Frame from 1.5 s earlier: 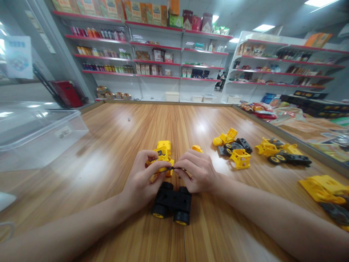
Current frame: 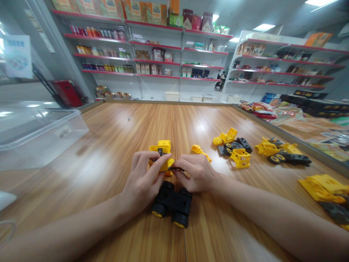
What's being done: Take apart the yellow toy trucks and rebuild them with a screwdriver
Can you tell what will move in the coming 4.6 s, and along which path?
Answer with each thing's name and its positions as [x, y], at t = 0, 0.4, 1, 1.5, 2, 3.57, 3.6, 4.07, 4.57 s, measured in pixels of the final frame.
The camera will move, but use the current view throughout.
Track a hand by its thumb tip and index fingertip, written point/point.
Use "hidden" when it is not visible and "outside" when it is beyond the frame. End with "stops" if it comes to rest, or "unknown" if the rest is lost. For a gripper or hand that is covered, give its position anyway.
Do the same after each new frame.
small black screwdriver: [179, 170] [179, 169] [174, 171] [174, 171] [174, 170] [177, 161] [177, 161] [181, 157] [182, 159]
left hand: [161, 168]/[170, 155] [161, 167]/[169, 155] [160, 168]/[170, 156] [161, 168]/[170, 155] [161, 168]/[170, 155] [157, 162]/[146, 141] [158, 163]/[146, 140] [156, 160]/[146, 137] [158, 159]/[161, 147]
right hand: [176, 171]/[176, 171] [177, 171]/[176, 170] [175, 172]/[178, 173] [175, 172]/[179, 173] [176, 170]/[176, 171] [177, 165]/[177, 164] [178, 164]/[177, 164] [179, 159]/[177, 158] [178, 162]/[176, 159]

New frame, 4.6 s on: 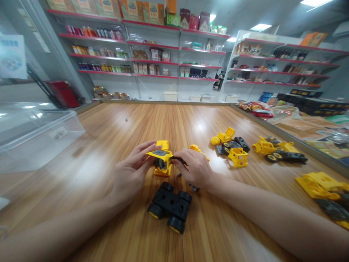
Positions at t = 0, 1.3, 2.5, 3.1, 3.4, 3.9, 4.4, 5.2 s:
yellow toy truck cab with gray roof: [161, 160] [157, 164] [157, 178] [159, 177] [159, 178] [160, 178] [160, 177] [162, 167]
small black screwdriver: [179, 159] [171, 163] [175, 166] [181, 166] [174, 165] [175, 165] [174, 165] [178, 167]
left hand: [155, 159]/[158, 147] [150, 161]/[154, 154] [162, 183]/[169, 167] [163, 183]/[167, 161] [163, 183]/[168, 164] [165, 182]/[168, 164] [165, 182]/[168, 163] [164, 173]/[162, 151]
right hand: [175, 162]/[173, 159] [172, 168]/[171, 165] [173, 169]/[173, 169] [174, 169]/[171, 165] [174, 168]/[175, 169] [175, 168]/[173, 167] [175, 168]/[173, 168] [167, 179]/[168, 153]

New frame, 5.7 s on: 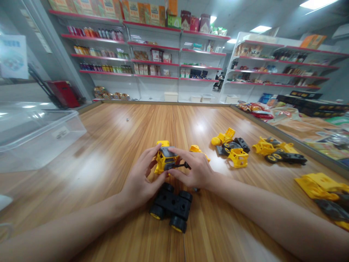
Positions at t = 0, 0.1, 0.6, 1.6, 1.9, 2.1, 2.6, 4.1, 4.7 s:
yellow toy truck cab with gray roof: [165, 160] [166, 160] [173, 162] [186, 159] [175, 171] [175, 172] [172, 163] [167, 169] [161, 168]
black toy truck chassis with wheels: [171, 207] [171, 207] [175, 208] [164, 188] [157, 179] [157, 180] [155, 172] [149, 163] [154, 155]
small black screwdriver: [183, 165] [184, 165] [189, 163] [199, 165] [191, 170] [191, 173] [188, 167] [184, 163] [184, 172]
left hand: [165, 172]/[161, 146] [166, 172]/[162, 147] [165, 181]/[171, 156] [166, 194]/[168, 175] [158, 175]/[158, 165] [160, 176]/[160, 166] [155, 170]/[155, 160] [154, 173]/[164, 156] [157, 160]/[163, 157]
right hand: [170, 174]/[170, 149] [170, 173]/[171, 148] [177, 168]/[176, 149] [195, 157]/[181, 148] [185, 181]/[172, 160] [182, 183]/[169, 160] [174, 177]/[173, 149] [172, 187]/[173, 147] [184, 176]/[182, 174]

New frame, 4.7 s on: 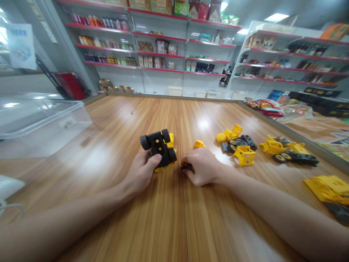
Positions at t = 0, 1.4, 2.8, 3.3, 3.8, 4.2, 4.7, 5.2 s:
black toy truck chassis with wheels: [159, 148] [174, 153] stops
small black screwdriver: [188, 167] [180, 164] [188, 160] [186, 158] [187, 157] [187, 155] [184, 153] [184, 154]
small gray toy screw: [183, 168] [174, 162] hidden hidden hidden hidden hidden hidden
left hand: [161, 154]/[167, 150] [171, 164]/[170, 160] [170, 161]/[170, 157] stops
right hand: [188, 171]/[185, 168] [179, 164]/[175, 158] [184, 163]/[184, 157] [180, 162]/[180, 156] [182, 160]/[180, 156] [186, 161]/[183, 149] [187, 161]/[186, 155] [186, 162]/[183, 155]

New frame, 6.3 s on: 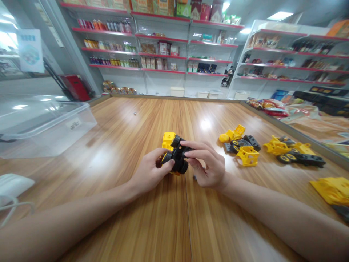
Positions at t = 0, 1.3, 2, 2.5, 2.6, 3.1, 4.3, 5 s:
yellow toy truck cab with gray roof: [165, 161] [165, 161] [166, 161] [166, 161] [166, 160] [166, 160] [167, 169] [179, 174]
black toy truck chassis with wheels: [177, 155] [177, 155] [177, 156] [176, 156] [176, 156] [176, 156] [184, 167] [189, 198]
small black screwdriver: [187, 151] [186, 152] [187, 150] [187, 155] [187, 155] [188, 155] [214, 133] [208, 160]
left hand: [173, 160]/[173, 160] [173, 161]/[174, 160] [173, 160]/[174, 159] [174, 160]/[174, 159] [174, 160]/[174, 159] [174, 160]/[174, 159] [175, 176]/[180, 161] [169, 197]/[183, 188]
right hand: [191, 160]/[186, 155] [191, 156]/[184, 146] [191, 156]/[185, 143] [189, 158]/[182, 150] [188, 158]/[183, 151] [186, 160]/[186, 152] [213, 126]/[211, 124] [205, 177]/[202, 167]

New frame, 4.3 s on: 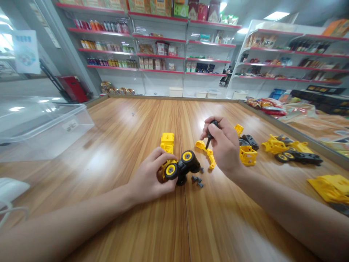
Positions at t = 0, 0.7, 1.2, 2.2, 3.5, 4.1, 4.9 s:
yellow toy truck cab with gray roof: [165, 170] [178, 174] [178, 171] [162, 161] [162, 169] [169, 172] [175, 187]
black toy truck chassis with wheels: [183, 167] [188, 198] [181, 195] [175, 179] [174, 183] [183, 184] [195, 202]
small black screwdriver: [212, 132] [207, 160] [198, 169] hidden hidden [221, 177] [221, 199]
yellow toy truck rear body block: [167, 138] [167, 138] [167, 138] [167, 138] [166, 138] [203, 174] [204, 190]
left hand: [174, 177]/[179, 162] [167, 198]/[182, 189] [165, 191]/[171, 182] [167, 163]/[167, 153] [167, 164]/[170, 165] [175, 176]/[179, 166] [177, 206]/[189, 176]
right hand: [210, 126]/[208, 124] [203, 177]/[201, 168] [197, 181]/[192, 174] [188, 159]/[189, 161] [161, 137]/[170, 136] [205, 188]/[198, 162] [205, 200]/[191, 187]

